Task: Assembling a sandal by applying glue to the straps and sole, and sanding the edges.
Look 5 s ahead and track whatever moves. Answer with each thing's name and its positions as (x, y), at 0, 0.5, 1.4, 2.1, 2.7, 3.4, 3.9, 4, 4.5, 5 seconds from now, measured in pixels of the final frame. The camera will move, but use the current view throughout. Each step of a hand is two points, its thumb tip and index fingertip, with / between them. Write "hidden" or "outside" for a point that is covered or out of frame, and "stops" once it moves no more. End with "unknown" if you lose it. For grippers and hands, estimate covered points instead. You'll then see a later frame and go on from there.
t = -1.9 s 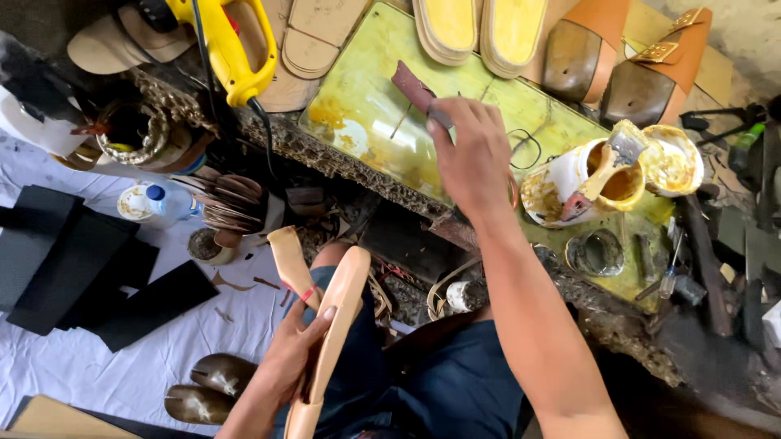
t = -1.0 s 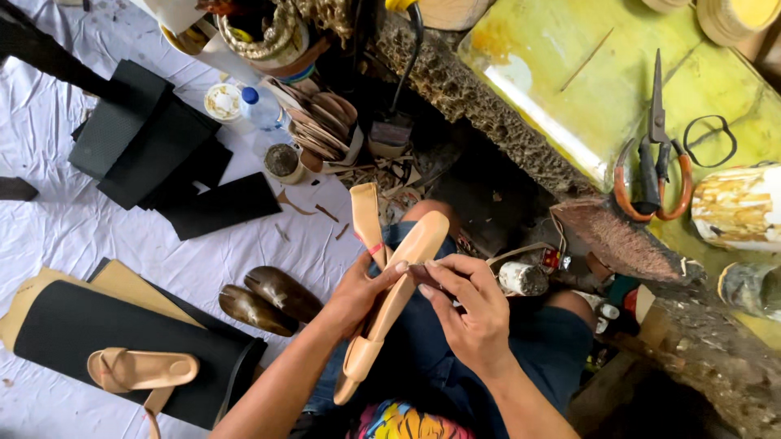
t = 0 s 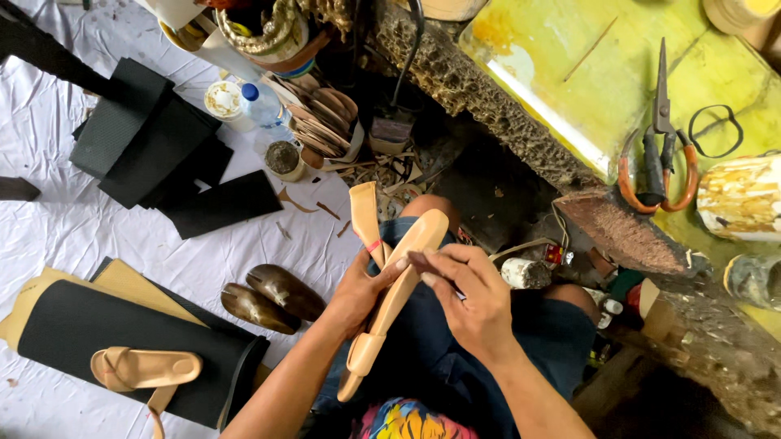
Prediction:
tan leather sandal with loose strap: (390, 302) (390, 302) (384, 299) (381, 298) (397, 289) (430, 286) (441, 262) (446, 264) (463, 273) (465, 277)
maroon sandpaper roll: (427, 266) (429, 266) (434, 274) (413, 262) (578, 23) outside stops
left hand: (402, 262)/(393, 249) (402, 258)/(383, 248) (394, 259)/(393, 253) (394, 257)/(383, 248) (404, 250)/(404, 228) (450, 252)/(438, 233) (442, 236)/(439, 218) (450, 240)/(447, 223) (476, 242)/(473, 225) (475, 252)/(471, 235)
right hand: (424, 280)/(422, 265) (429, 271)/(433, 256) (438, 279)/(444, 256) (422, 267)/(415, 251) (589, 46)/(608, 7) (722, 337)/(758, 318) outside outside outside outside

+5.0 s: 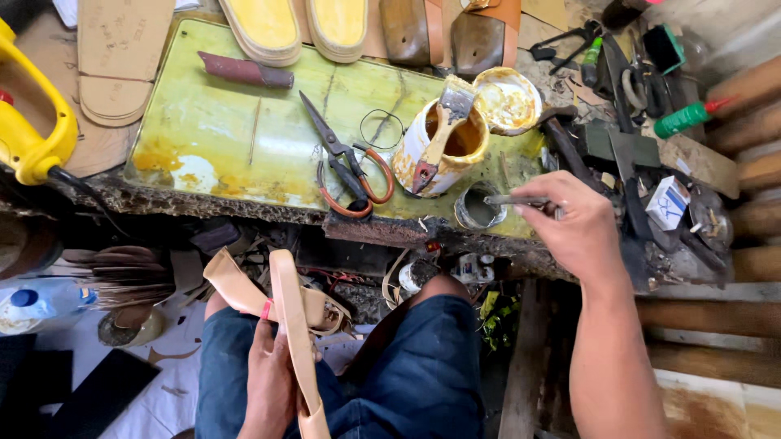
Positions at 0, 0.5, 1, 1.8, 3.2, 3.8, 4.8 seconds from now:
tan leather sandal with loose strap: (298, 345) (311, 355) (316, 357) (318, 357) (320, 366) (321, 369) (322, 372)
small gray applicator brush: (517, 200) (505, 207) (558, 189) (345, 322) (331, 353) (339, 349) (339, 347)
left hand: (289, 321)/(287, 304) (298, 318)/(300, 309) (298, 319)/(297, 304) (309, 318)/(295, 311) (306, 321)/(302, 309) (308, 324)/(310, 313) (308, 329)/(312, 317)
right hand: (521, 204)/(518, 193) (498, 212)/(498, 202) (536, 193)/(551, 175) (352, 323)/(353, 311) (341, 354)/(341, 339) (353, 346)/(352, 333) (351, 345)/(351, 331)

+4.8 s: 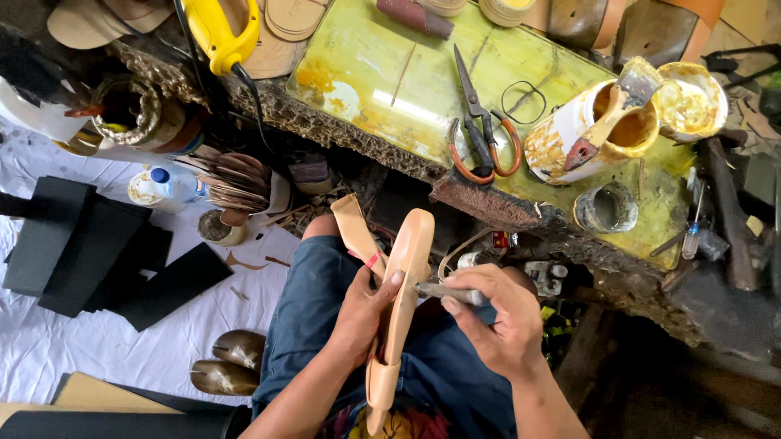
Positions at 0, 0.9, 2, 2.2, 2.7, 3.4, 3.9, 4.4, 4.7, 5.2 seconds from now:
tan leather sandal with loose strap: (397, 317) (399, 321) (380, 301) (363, 299) (367, 296) (377, 292) (367, 293) (370, 294) (363, 296) (372, 301)
small gray applicator brush: (449, 293) (465, 281) (673, 219) stops
wooden glue brush with red-tipped handle: (610, 116) (610, 116) (599, 126) (687, 66) (741, 32) outside (674, 39) (633, 69) (747, 74) (715, 164)
left hand: (399, 273)/(396, 266) (405, 279)/(398, 264) (379, 272)/(383, 264) (361, 273)/(371, 269) (364, 271)/(371, 263) (376, 262)/(387, 241) (366, 261)/(369, 250) (370, 263)/(372, 257) (364, 266)/(361, 256) (373, 263)/(372, 253)
right hand: (452, 297)/(454, 285) (468, 281)/(468, 274) (631, 113)/(618, 79) (629, 91)/(624, 69) (694, 45)/(685, 46) outside/(747, 27) (638, 79)/(655, 55) (602, 90)/(612, 83) (682, 110)/(700, 82) (676, 152)/(695, 148)

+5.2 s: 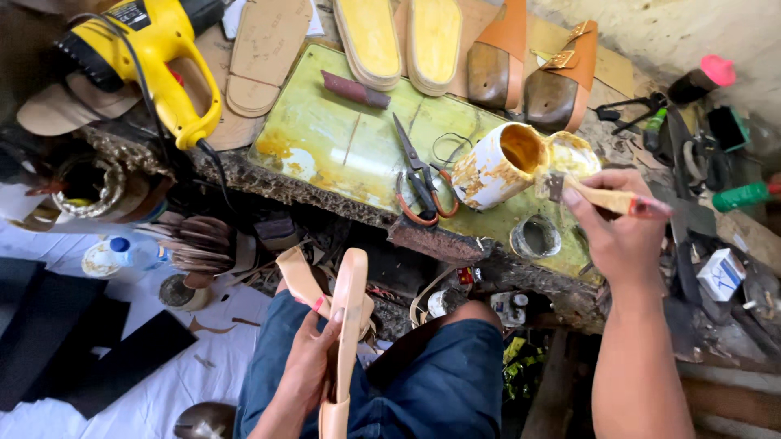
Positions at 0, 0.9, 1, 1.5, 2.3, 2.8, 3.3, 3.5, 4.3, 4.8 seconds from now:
tan leather sandal with loose strap: (343, 348) (353, 353) (353, 353) (354, 355) (352, 358) stops
wooden glue brush with red-tipped handle: (600, 198) (425, 348) (434, 343) (428, 345) (413, 376) (422, 362) (422, 359) (425, 359) (422, 365) (417, 367)
left hand: (340, 310)/(339, 300) (352, 312)/(337, 315) (352, 311)/(334, 317) (353, 314)/(338, 310) (353, 315)/(339, 311) (352, 315)/(345, 314) (348, 317)/(345, 312) (349, 318)/(345, 310) (351, 319)/(348, 309) (349, 317)/(340, 306)
right hand: (576, 190)/(589, 186) (408, 348)/(406, 331) (411, 342)/(411, 327) (407, 344)/(409, 327) (431, 392)/(399, 358) (420, 365)/(398, 364) (442, 386)/(396, 366) (428, 360)/(400, 360) (425, 365)/(402, 365) (416, 364)/(397, 359)

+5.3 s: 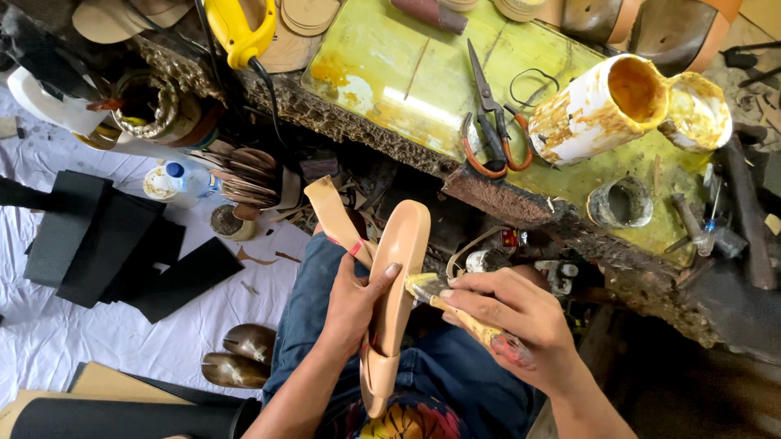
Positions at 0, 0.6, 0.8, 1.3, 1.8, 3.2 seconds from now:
tan leather sandal with loose strap: (390, 305) (389, 304) (390, 306) (390, 307) (388, 304) (380, 292)
wooden glue brush with red-tipped handle: (469, 317) (491, 300) (478, 304) (482, 297) (479, 296) (696, 108)
left hand: (397, 266)/(378, 256) (393, 267)/(379, 258) (394, 266)/(380, 257) (393, 265)/(381, 256) (392, 265)/(380, 253) (382, 255)/(376, 250)
right hand: (496, 337)/(445, 295) (468, 294)/(470, 280) (456, 303)/(454, 288) (460, 296)/(457, 281) (454, 294)/(455, 280) (692, 94)/(716, 81)

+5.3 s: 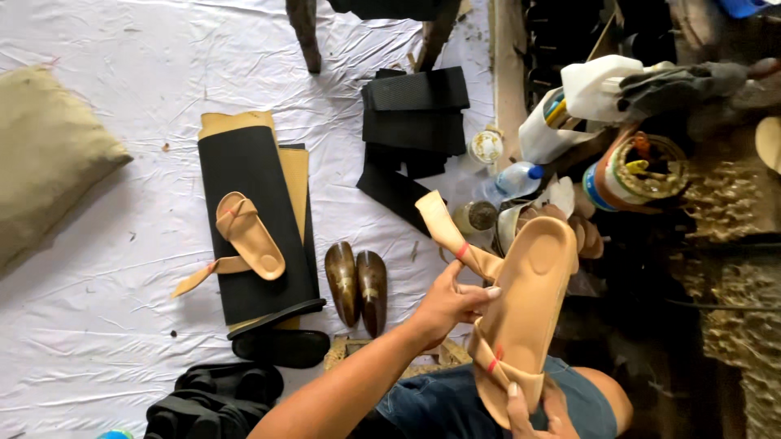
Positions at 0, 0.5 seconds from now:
tan leather sandal with loose strap: (525, 317) (640, 341)
left hand: (496, 290)/(480, 273) (597, 313)/(583, 253)
right hand: (519, 385)/(532, 361) (616, 401)/(613, 389)

